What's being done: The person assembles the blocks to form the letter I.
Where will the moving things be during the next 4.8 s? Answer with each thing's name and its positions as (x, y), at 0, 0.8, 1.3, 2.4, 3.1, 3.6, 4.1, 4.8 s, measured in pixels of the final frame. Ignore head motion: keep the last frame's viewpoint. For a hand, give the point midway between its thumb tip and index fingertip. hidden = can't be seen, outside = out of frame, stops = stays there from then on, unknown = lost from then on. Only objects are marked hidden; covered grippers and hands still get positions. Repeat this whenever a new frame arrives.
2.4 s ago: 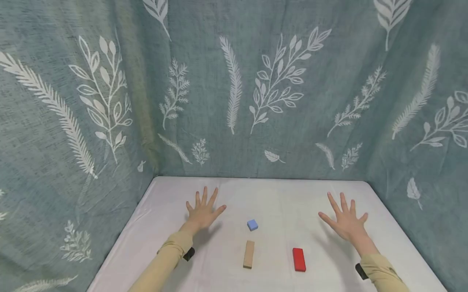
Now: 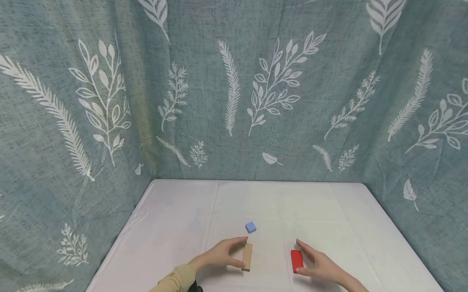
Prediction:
red rectangular block: (297, 261) (297, 261) (297, 262) (297, 262) (299, 254) (300, 242) (295, 243) (286, 250)
plain wooden rectangular block: (247, 256) (247, 256) (247, 257) (247, 257) (249, 242) (253, 224) (257, 219) (261, 218)
left hand: (237, 247) (237, 250) (237, 253) (237, 252) (239, 238) (242, 221) (247, 216) (251, 216)
right hand: (284, 250) (285, 255) (285, 257) (284, 258) (288, 249) (289, 238) (284, 239) (276, 245)

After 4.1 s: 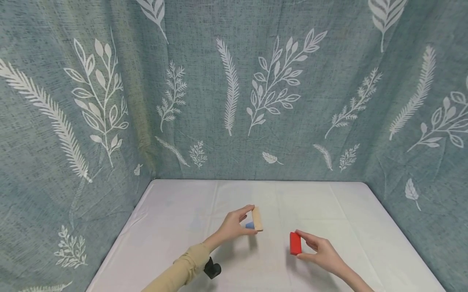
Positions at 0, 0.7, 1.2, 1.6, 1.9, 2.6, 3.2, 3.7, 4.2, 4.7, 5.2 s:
red rectangular block: (295, 243) (286, 250) (281, 256) (278, 262) (275, 265) stops
right hand: (284, 239) (275, 244) (270, 250) (267, 257) (264, 260) (263, 262) (263, 265) (263, 264) (263, 261) (264, 265) (264, 266)

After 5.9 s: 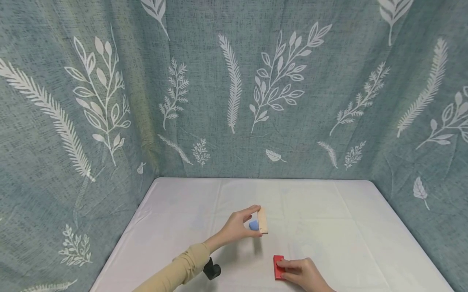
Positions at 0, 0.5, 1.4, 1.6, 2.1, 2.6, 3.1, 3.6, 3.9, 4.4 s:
plain wooden rectangular block: (263, 221) (268, 220) (275, 225) (276, 226) (278, 229) (278, 233) (278, 236) (278, 239) stops
left hand: (252, 218) (257, 217) (265, 222) (265, 223) (266, 227) (267, 230) (267, 232) (267, 236) stops

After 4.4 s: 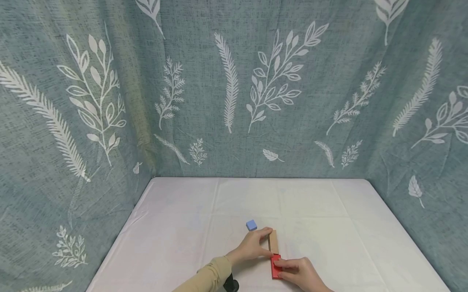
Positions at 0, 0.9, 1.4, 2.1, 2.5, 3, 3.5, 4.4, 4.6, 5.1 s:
right hand: (265, 264) (265, 264) (266, 264) (266, 265) (265, 265) (265, 265) (264, 252) stops

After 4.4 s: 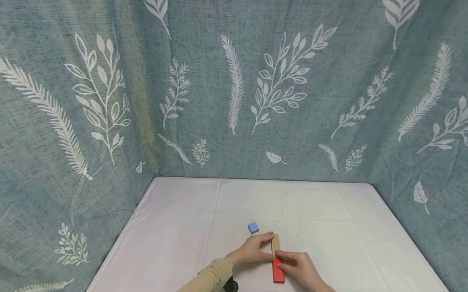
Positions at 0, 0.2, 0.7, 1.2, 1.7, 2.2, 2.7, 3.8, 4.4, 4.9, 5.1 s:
left hand: (265, 243) (265, 242) (264, 238) (258, 218) (246, 205) (243, 216) (243, 222) stops

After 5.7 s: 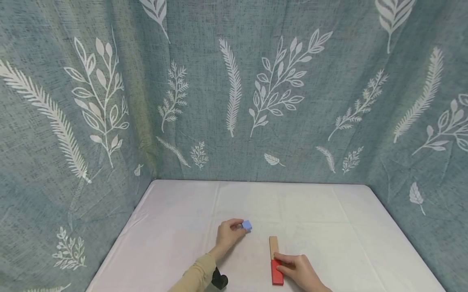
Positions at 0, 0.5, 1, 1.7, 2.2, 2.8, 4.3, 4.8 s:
small blue square block: (246, 225) (244, 212) (245, 201) (254, 193) (263, 195) (266, 203) (271, 221) (271, 225)
left hand: (236, 224) (234, 210) (234, 199) (242, 191) (252, 193) (255, 201) (260, 219) (260, 222)

